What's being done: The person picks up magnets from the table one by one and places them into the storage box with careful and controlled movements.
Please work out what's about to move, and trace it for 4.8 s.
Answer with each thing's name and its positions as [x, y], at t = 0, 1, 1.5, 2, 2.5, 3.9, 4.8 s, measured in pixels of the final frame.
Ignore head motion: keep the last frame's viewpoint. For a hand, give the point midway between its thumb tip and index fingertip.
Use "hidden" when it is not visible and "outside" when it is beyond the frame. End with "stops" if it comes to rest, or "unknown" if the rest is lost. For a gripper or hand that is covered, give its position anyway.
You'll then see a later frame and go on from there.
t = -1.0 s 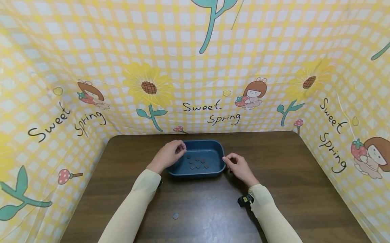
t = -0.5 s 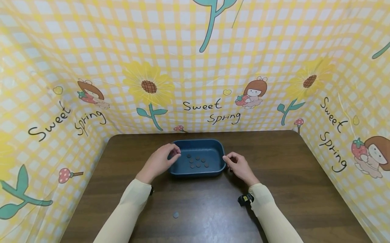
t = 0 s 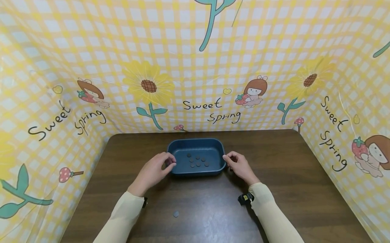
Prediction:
left hand: [170, 164] [166, 186] [170, 200] [171, 208] [170, 210] [170, 211] [170, 206]

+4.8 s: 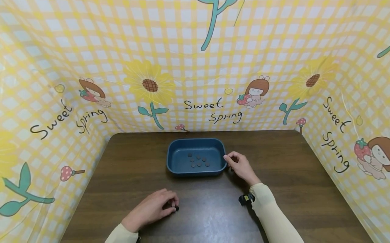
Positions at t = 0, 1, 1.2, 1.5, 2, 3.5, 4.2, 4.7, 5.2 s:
small round dark magnet: [177, 209] [175, 176] [177, 171] [179, 166] [181, 160] [189, 159] [188, 161] [188, 161] hidden
left hand: [171, 206] [169, 176] [170, 171] [173, 165] [175, 159] [183, 158] stops

